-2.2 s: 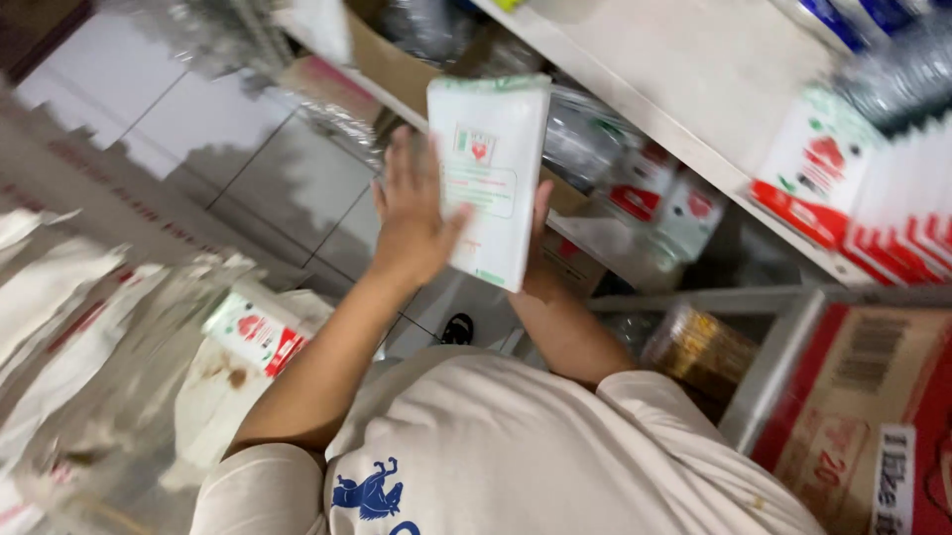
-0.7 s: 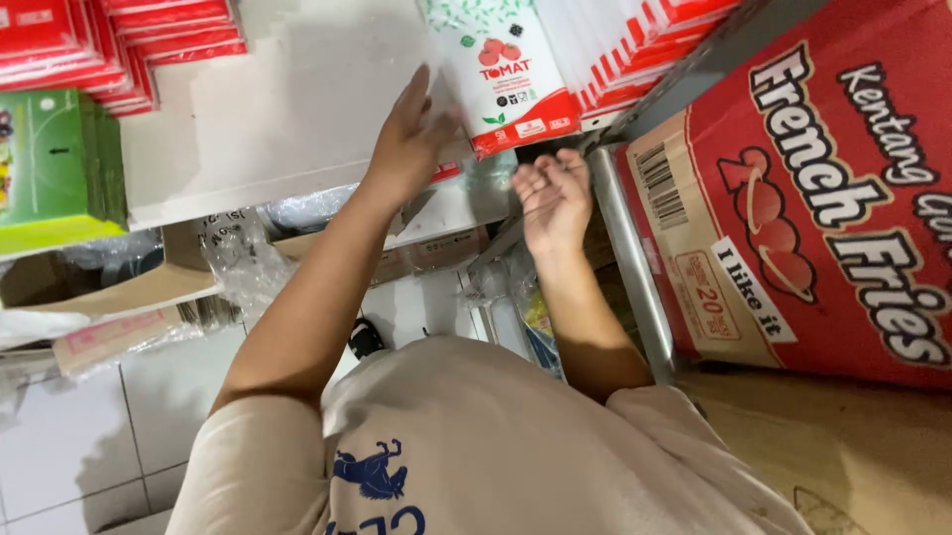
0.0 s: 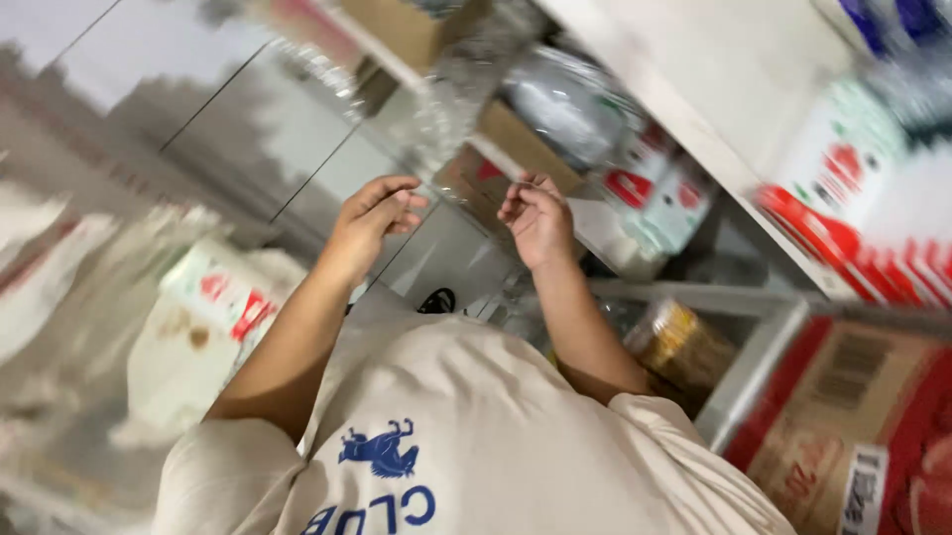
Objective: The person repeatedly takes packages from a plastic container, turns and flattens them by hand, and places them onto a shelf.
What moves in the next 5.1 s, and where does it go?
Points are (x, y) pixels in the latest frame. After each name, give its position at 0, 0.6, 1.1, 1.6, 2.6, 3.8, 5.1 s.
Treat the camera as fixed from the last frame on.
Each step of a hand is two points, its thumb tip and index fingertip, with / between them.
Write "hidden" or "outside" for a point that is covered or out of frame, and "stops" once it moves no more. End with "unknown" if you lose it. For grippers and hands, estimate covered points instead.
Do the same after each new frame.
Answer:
white and red Tomat package: (223, 294) (223, 294) (229, 261) (208, 281) (102, 324) (205, 232) (577, 136)
left hand: (402, 199)/(416, 187) (166, 287)/(176, 286) (194, 256)/(171, 248) (161, 286)/(160, 283) (22, 302)/(70, 253) (177, 251)/(111, 188) (593, 62)/(605, 44)
right hand: (527, 194)/(527, 183) (229, 260)/(226, 262) (262, 275)/(267, 275) (238, 273)/(244, 263) (115, 319)/(66, 246) (194, 239)/(151, 181) (622, 219)/(612, 193)

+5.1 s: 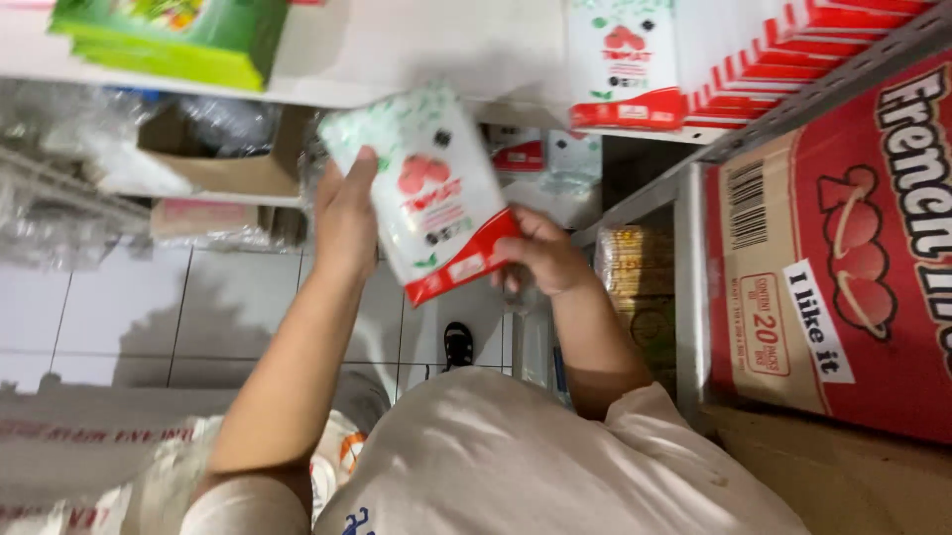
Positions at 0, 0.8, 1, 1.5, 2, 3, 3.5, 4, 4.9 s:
white and red Tomat package: (424, 193) (625, 39) (664, 32) stops
white and red Tomat package: (236, 462) (236, 462) (236, 462) (236, 462) (236, 462) (232, 459) (207, 505) outside outside
left hand: (369, 147)/(375, 121) (596, 12)/outside (520, 111)/(510, 81) (215, 460)/(239, 450) outside (210, 482)/(195, 479) (187, 534)/(181, 530) outside outside
right hand: (502, 239)/(484, 220) (692, 124)/(712, 97) (643, 149)/(664, 122) (341, 305)/(327, 294) (239, 505)/(240, 503) (250, 439)/(256, 432) (218, 504)/(218, 477) outside outside/(56, 468)

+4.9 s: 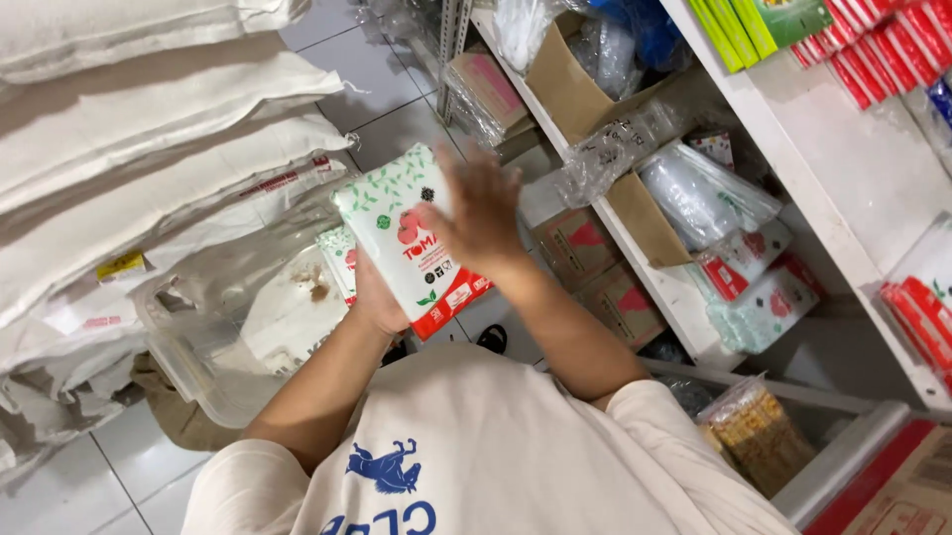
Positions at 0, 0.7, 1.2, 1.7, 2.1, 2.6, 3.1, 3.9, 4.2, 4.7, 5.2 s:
white and red Tomat package: (416, 241) (643, 163) (723, 154) (888, 163) (856, 131) outside outside outside hidden hidden hidden
white and red Tomat package: (341, 262) (341, 262) (341, 262) (341, 262) (341, 262) (341, 262) (341, 262) (341, 262) (341, 262) (341, 262) (404, 260)
left hand: (373, 204)/(421, 215) (615, 206)/(601, 122) (787, 260)/(802, 181) (807, 186)/(832, 118) (791, 191)/(764, 151) outside outside (591, 230)/(589, 232) (444, 265)/(444, 265) (387, 293)/(384, 297) (401, 280)/(400, 286)
right hand: (416, 211)/(442, 143) (694, 181)/(607, 123) (754, 185)/(689, 117) (789, 237)/(780, 145) (736, 187)/(818, 113) outside outside (766, 198)/(761, 180) (491, 227)/(477, 209) (403, 262)/(402, 265) (407, 259)/(415, 265)

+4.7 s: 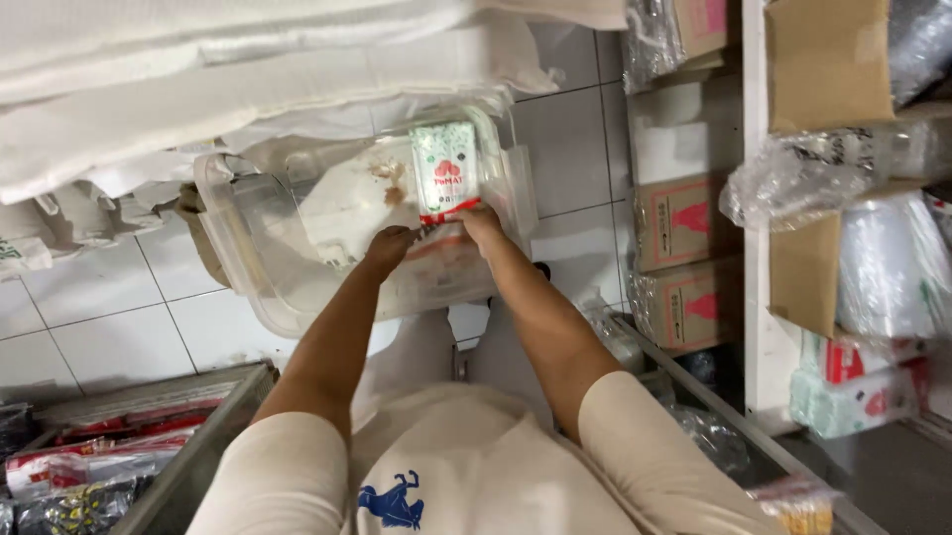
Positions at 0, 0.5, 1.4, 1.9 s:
white and red Tomat package: (446, 172) (451, 171) (319, 370) (459, 509)
left hand: (419, 230)/(415, 228) (441, 214)/(438, 217) (309, 289)/(369, 250) (397, 323)/(478, 294)
right hand: (452, 207)/(450, 207) (458, 197)/(464, 204) (415, 311)/(393, 272) (439, 435)/(402, 373)

